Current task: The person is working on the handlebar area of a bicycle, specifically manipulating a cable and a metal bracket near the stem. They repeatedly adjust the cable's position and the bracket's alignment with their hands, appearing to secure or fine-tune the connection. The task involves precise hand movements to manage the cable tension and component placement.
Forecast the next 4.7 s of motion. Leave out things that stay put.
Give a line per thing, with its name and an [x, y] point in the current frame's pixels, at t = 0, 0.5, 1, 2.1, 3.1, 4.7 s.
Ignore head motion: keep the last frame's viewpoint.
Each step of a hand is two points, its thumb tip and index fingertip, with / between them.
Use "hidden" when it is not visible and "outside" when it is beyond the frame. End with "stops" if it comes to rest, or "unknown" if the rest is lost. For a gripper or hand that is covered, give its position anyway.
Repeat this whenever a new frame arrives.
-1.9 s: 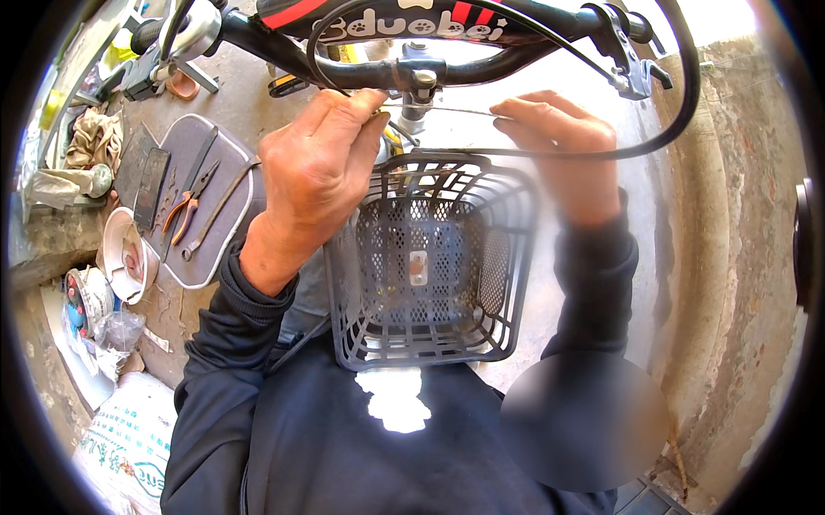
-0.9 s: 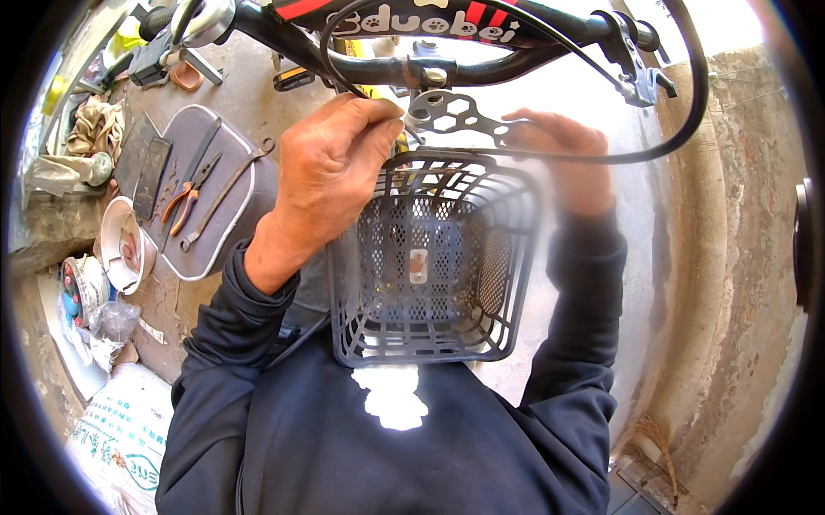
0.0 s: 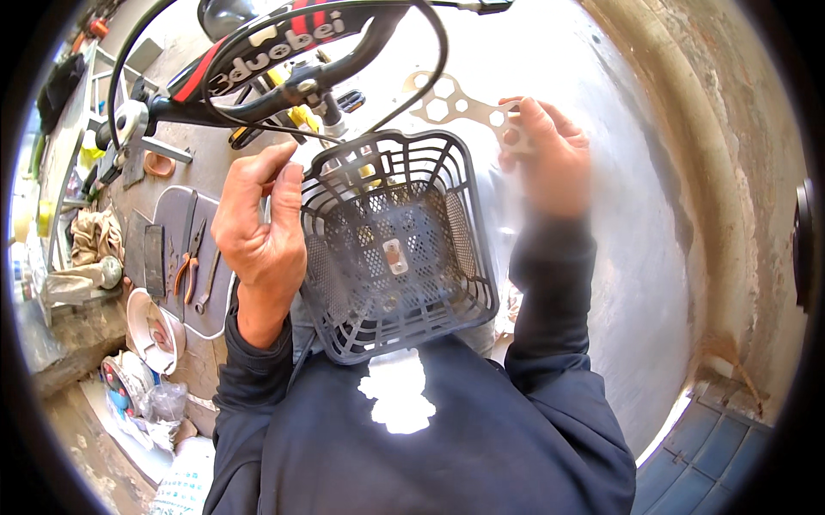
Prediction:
flat metal multi-hole wrench: [477, 111] [458, 197] [441, 205] [463, 209] [413, 98] [373, 100]
left hand: [294, 169]/[289, 148] [391, 216]/[374, 163] [379, 218]/[379, 202] [412, 267]/[436, 285] [306, 136]/[312, 133] [302, 139]/[301, 118]
right hand: [529, 103]/[506, 102] [537, 151]/[491, 166] [557, 160]/[478, 168] [452, 239]/[448, 221] [426, 106]/[413, 88] [398, 87]/[383, 75]

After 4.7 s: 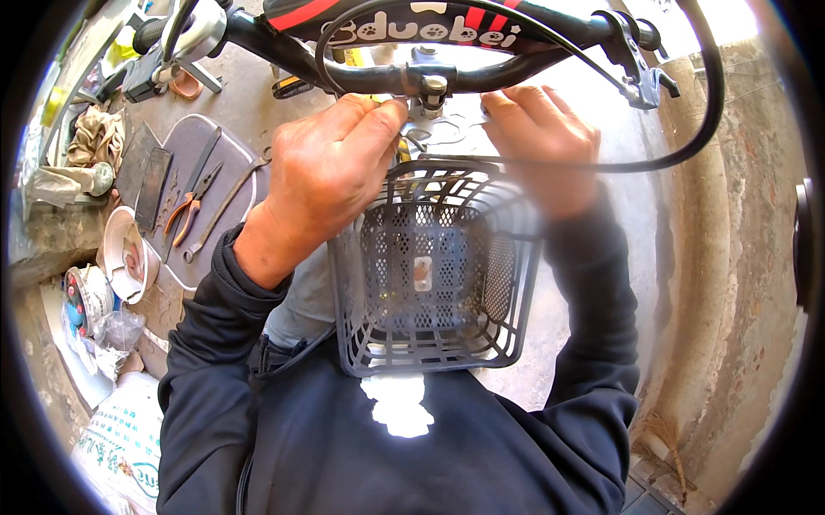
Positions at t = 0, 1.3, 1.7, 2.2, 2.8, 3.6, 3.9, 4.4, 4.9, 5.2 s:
left hand: [385, 126]/[399, 106] [406, 131]/[404, 115] [405, 135]/[400, 123] [389, 134]/[403, 110] [399, 135]/[403, 117] [433, 149]/[400, 127] [461, 153]/[405, 146] [474, 149]/[405, 137] [471, 145]/[414, 130] [467, 143]/[413, 128]
right hand: [499, 113]/[494, 97] [483, 113]/[492, 97] [491, 111]/[491, 83] [487, 99]/[479, 75] [484, 106]/[475, 82] [477, 109]/[482, 88] [485, 112]/[481, 83] [491, 110]/[480, 84] [491, 113]/[485, 88] [488, 113]/[489, 90]

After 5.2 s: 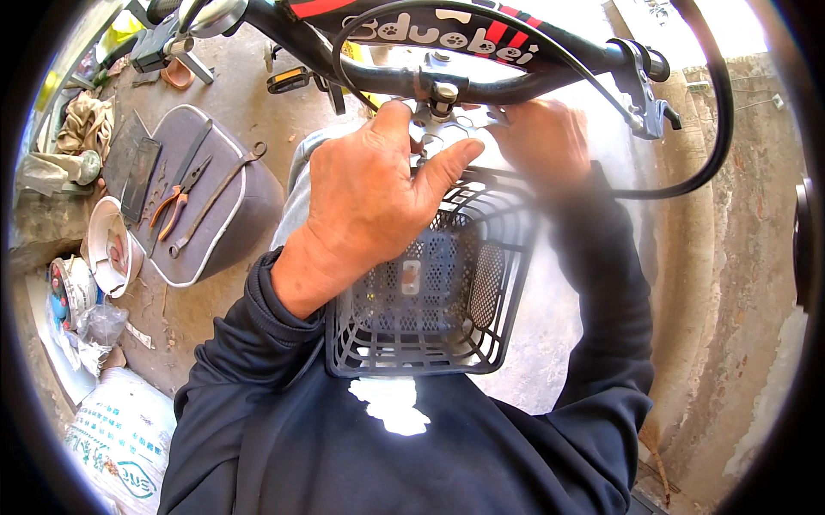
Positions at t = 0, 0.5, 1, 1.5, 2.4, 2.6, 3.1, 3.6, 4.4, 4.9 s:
flat metal multi-hole wrench: [474, 118] [480, 120] [471, 118] [473, 118] [489, 129] [489, 129] [492, 131] [508, 144] [495, 136] [487, 131]
child's bicycle with black handlebar and basket: [442, 91] [448, 92] [441, 89] [446, 90] [471, 93] [469, 94] [473, 92] [493, 95] [488, 105] [460, 98]
left hand: [466, 150]/[413, 132] [480, 152]/[414, 145] [465, 147]/[411, 135] [466, 150]/[417, 130] [491, 164]/[425, 147] [483, 156]/[416, 153] [487, 163]/[420, 152] [420, 180]/[435, 119] [505, 179]/[434, 145] [481, 163]/[424, 147]
right hand: [486, 120]/[488, 98] [494, 127]/[498, 108] [493, 118]/[488, 95] [496, 118]/[498, 105] [511, 128]/[497, 107] [508, 130]/[494, 108] [514, 127]/[499, 107] [545, 138]/[524, 111] [525, 136]/[513, 119] [501, 129]/[489, 109]

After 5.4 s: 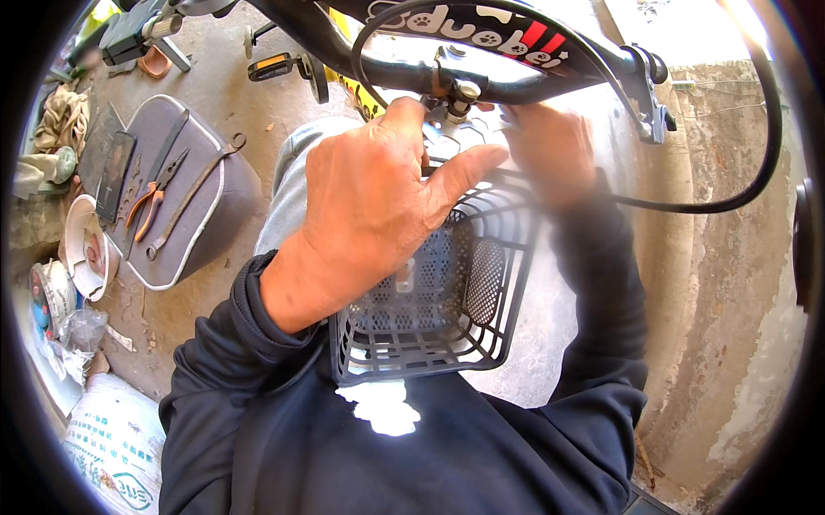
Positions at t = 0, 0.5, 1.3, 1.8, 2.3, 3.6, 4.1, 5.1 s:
left hand: [496, 160]/[411, 157] [478, 150]/[427, 124] [449, 141]/[423, 124] [454, 151]/[412, 125] [457, 153]/[405, 128] [476, 152]/[427, 123] [465, 153]/[427, 126] [480, 158]/[432, 118]
right hand: [499, 119]/[489, 98] [502, 123]/[493, 106] [544, 129]/[543, 118] [532, 135]/[532, 114] [508, 128]/[505, 103] [479, 113]/[483, 95] [479, 118]/[483, 100] [495, 125]/[490, 111]

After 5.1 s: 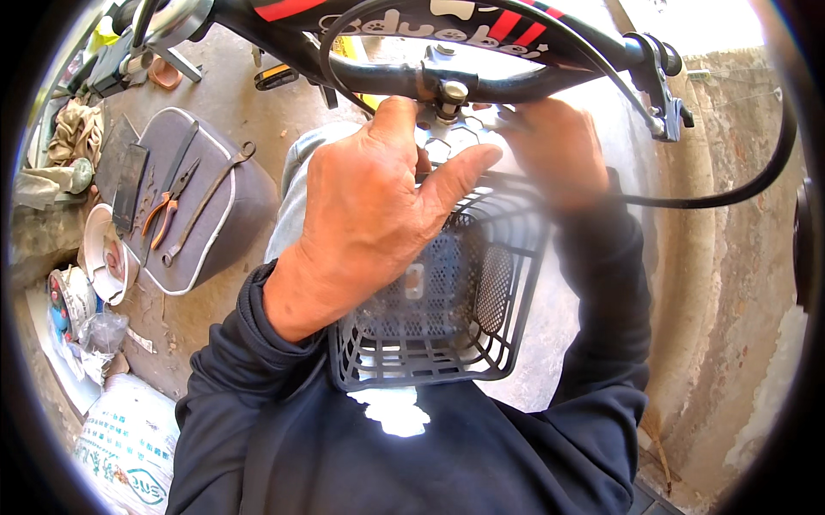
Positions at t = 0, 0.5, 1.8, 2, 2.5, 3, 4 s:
flat metal multi-hole wrench: [485, 121] [489, 119] [488, 127] [490, 140] [486, 130] [461, 121] [467, 119]
child's bicycle with black handlebar and basket: [450, 90] [453, 91] [444, 94] [448, 87] [441, 87] [415, 94] [443, 110]
left hand: [478, 160]/[427, 121] [477, 159]/[434, 117] [185, 65]/[222, 30] [199, 38]/[223, 17] [122, 3]/outside [89, 66]/[93, 78] [405, 136]/[427, 80]
right hand: [499, 125]/[493, 110] [504, 124]/[501, 108] [509, 140]/[511, 116] [514, 138]/[516, 118] [515, 138]/[517, 109] [484, 126]/[480, 95] [482, 131]/[486, 100]

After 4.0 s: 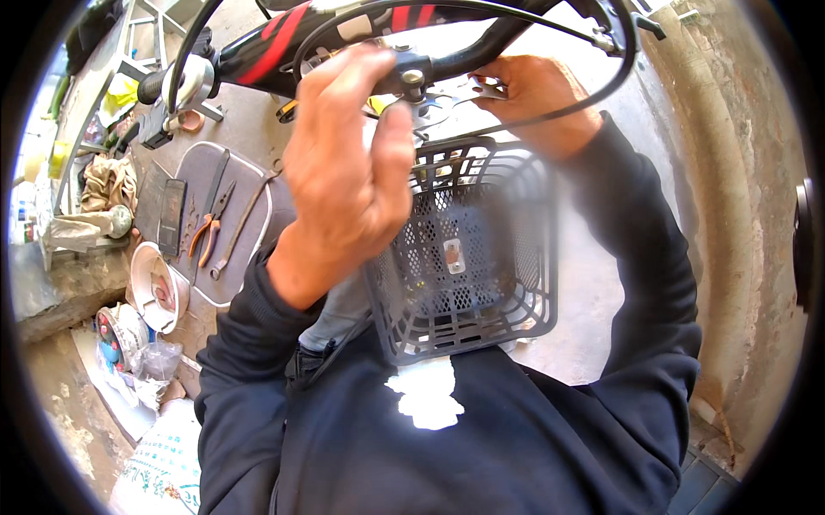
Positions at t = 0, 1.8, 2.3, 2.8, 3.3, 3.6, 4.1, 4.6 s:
flat metal multi-hole wrench: [456, 93] [470, 91] [474, 101] [465, 106] stops
child's bicycle with black handlebar and basket: [410, 75] [437, 70] [428, 65] [421, 77] [420, 71] [421, 71] [431, 74] [433, 76]
left hand: [389, 103]/[388, 55] [470, 45]/[445, 55] [469, 51]/[444, 61] [374, 129]/[379, 104] [204, 64]/[238, 39] [142, 73]/[169, 39] [144, 58]/[150, 72] [136, 77]/[136, 101]
right hand: [472, 99]/[469, 73] [499, 90]/[492, 83] [515, 114]/[508, 106] [496, 123]/[504, 96] [515, 116]/[519, 103] [513, 115]/[517, 103] [515, 120]/[514, 97] [503, 114]/[501, 88]

